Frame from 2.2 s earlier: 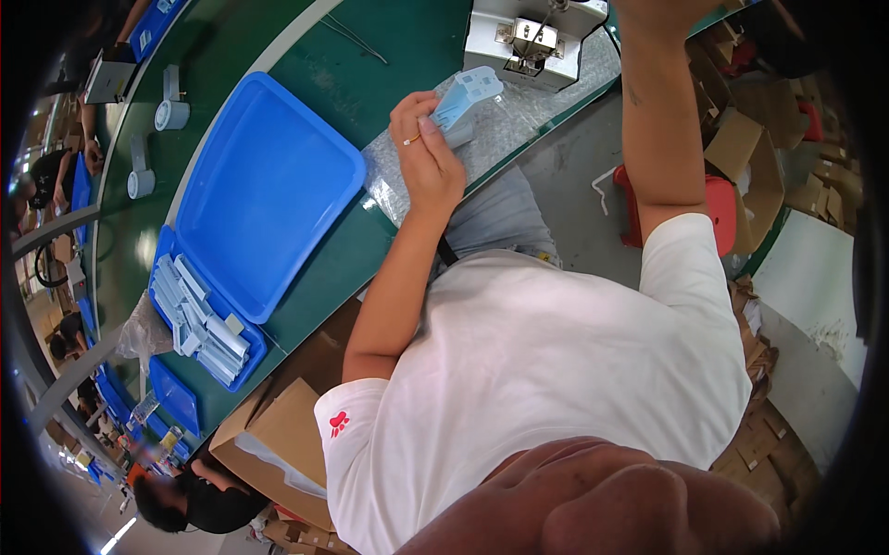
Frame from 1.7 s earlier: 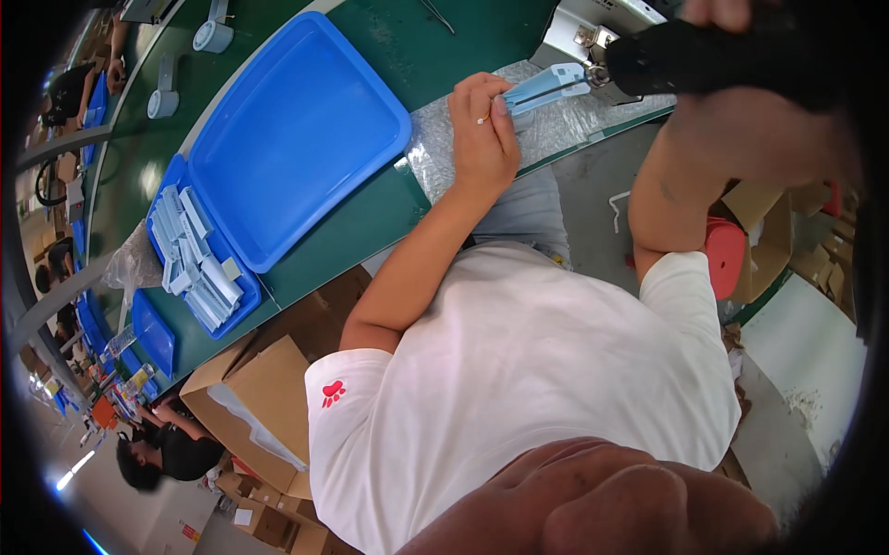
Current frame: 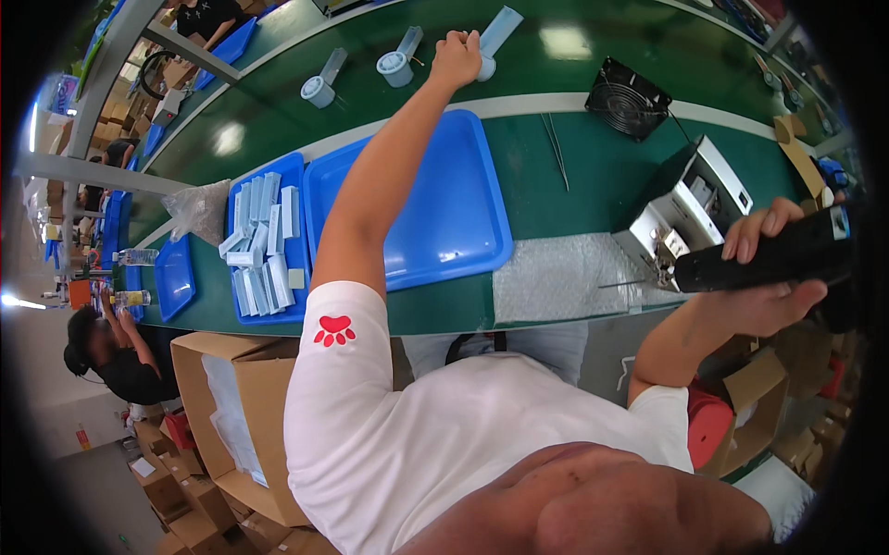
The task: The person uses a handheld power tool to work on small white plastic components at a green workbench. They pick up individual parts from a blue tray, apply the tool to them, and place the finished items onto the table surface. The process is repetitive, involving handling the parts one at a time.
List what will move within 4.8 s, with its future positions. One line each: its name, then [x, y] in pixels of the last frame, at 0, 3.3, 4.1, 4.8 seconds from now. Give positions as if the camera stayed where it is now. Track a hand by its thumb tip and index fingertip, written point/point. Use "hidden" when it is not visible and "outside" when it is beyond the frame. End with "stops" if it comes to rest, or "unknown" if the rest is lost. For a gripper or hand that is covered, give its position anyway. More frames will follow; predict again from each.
black electric screwdriver: [764, 257] hidden [706, 263] hidden
pale blue plastic component: [399, 61] [605, 270] [606, 272] [605, 262]
left hand: [475, 38]/[462, 40] [576, 265]/[586, 258] [577, 267]/[589, 260] [569, 261]/[580, 251]

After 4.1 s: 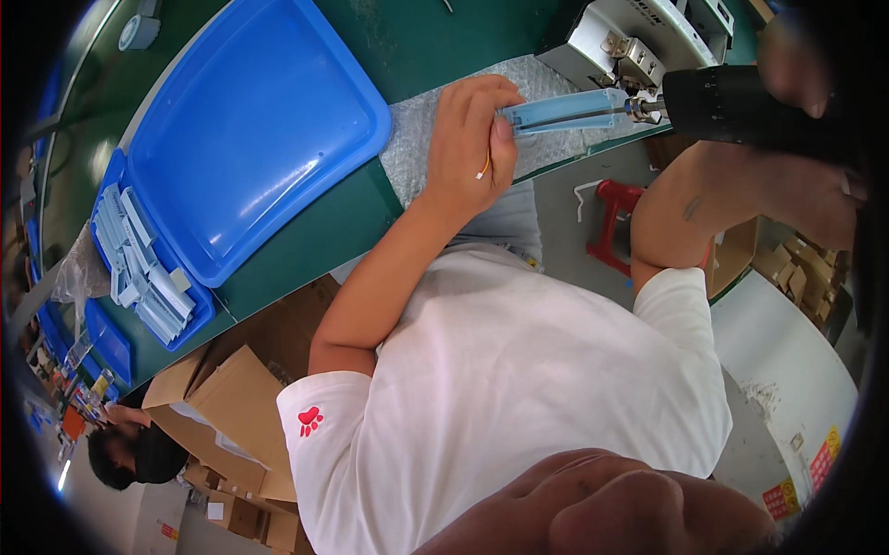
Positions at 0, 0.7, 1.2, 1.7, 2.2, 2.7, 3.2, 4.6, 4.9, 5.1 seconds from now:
black electric screwdriver: [750, 107] hidden hidden [763, 113] [751, 107] [751, 137] [832, 193] hidden hidden [803, 185]
pale blue plastic component: [553, 114] [532, 95] [539, 107] [553, 108] [552, 110] [551, 120] outside hidden hidden hidden
pale blue plastic component: [139, 26] [139, 26] [139, 26] [139, 26] [139, 26] [139, 26] [139, 26] [471, 45] [532, 87] [550, 103]
left hand: [500, 115]/[515, 100] [485, 109]/[498, 91] [494, 117]/[507, 99] [503, 115]/[516, 98] [504, 114]/[516, 100] [506, 120]/[520, 105] [381, 4]/outside [397, 67]/[385, 58] [453, 92]/[451, 68] [484, 98]/[488, 75]

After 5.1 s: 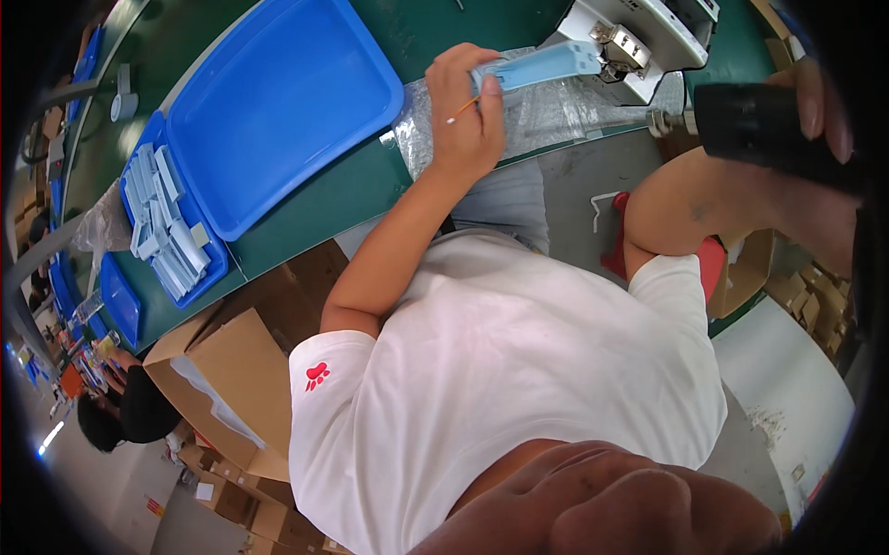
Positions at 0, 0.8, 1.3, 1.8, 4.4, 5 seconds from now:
black electric screwdriver: [778, 128] [678, 27] [733, 54] hidden [753, 68] [693, 39]

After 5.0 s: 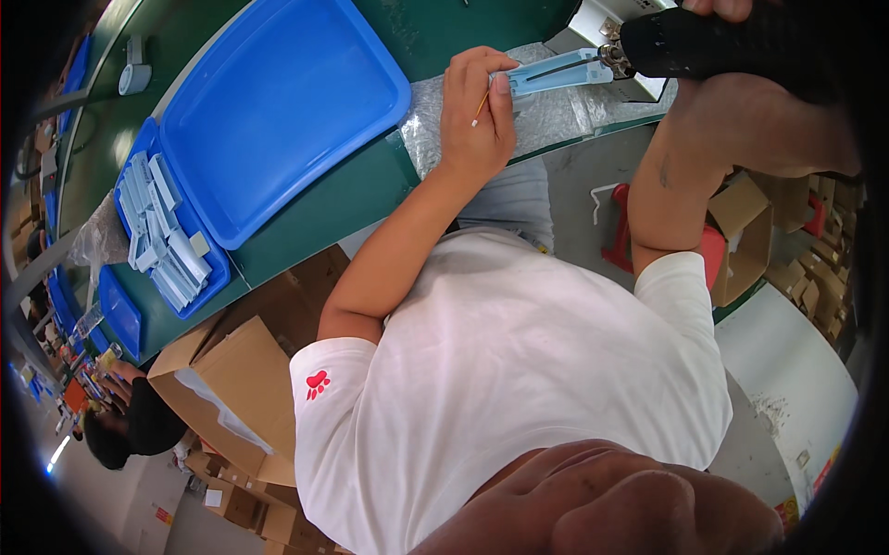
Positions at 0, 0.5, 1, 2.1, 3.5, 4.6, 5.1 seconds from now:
black electric screwdriver: [715, 46] [716, 69] hidden [773, 54] [771, 84] [717, 46] [737, 56]
pale blue plastic component: [549, 74] [550, 82] outside outside stops
pale blue plastic component: [133, 72] [133, 72] [133, 72] [149, 35] [556, 46] [550, 62] [539, 50]
left hand: [503, 77]/[511, 67] [501, 79]/[509, 69] outside [169, 35]/[145, 46] [486, 56]/[504, 54] [498, 71]/[514, 71] [480, 62]/[499, 67]

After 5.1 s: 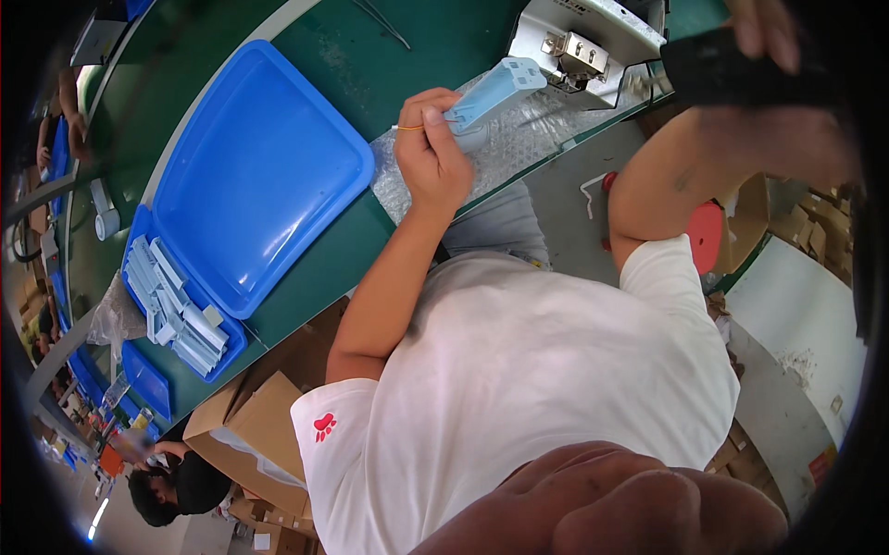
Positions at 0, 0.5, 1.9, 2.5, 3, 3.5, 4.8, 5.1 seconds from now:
black electric screwdriver: [693, 56] [717, 67] [665, 88] [693, 63] [714, 45] [668, 48] [774, 97] [741, 53]
pale blue plastic component: [486, 94] [504, 107] [506, 118] [495, 101] [497, 101] [507, 109] outside outside
left hand: [436, 108]/[458, 107] [447, 109]/[470, 110] [452, 113]/[474, 113] [441, 109]/[464, 107] [443, 109]/[465, 108] [453, 110]/[475, 110] [198, 9]/[207, 14] outside

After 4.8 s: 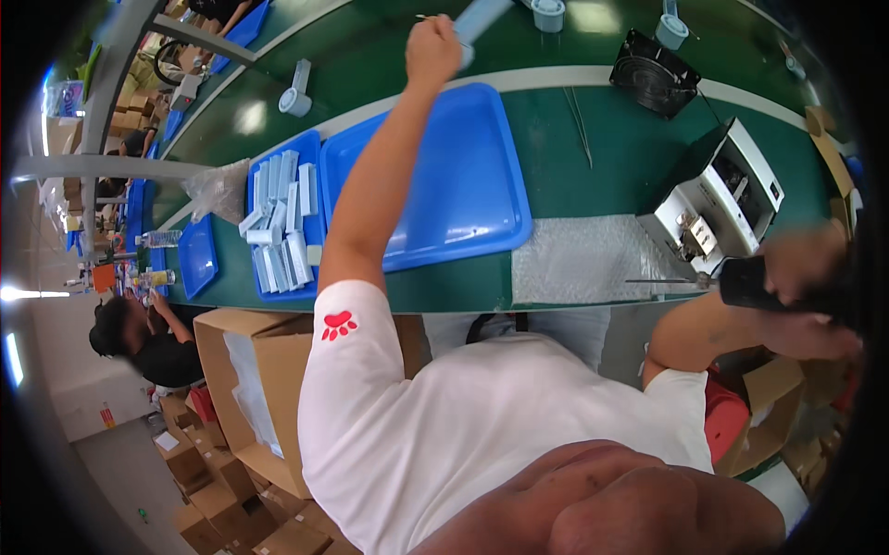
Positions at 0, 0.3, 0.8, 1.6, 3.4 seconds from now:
black electric screwdriver: [792, 287] [784, 255] [787, 264] [790, 261] [805, 291]
pale blue plastic component: [547, 14] [547, 14] [564, 17] [568, 5] hidden
pale blue plastic component: [475, 22] [455, 8] stops
pale blue plastic component: [296, 94] [296, 94] [296, 94] [296, 94] [341, 67]
left hand: [445, 31]/[447, 38] outside [567, 55]/[557, 28] outside [335, 71]/[329, 63]

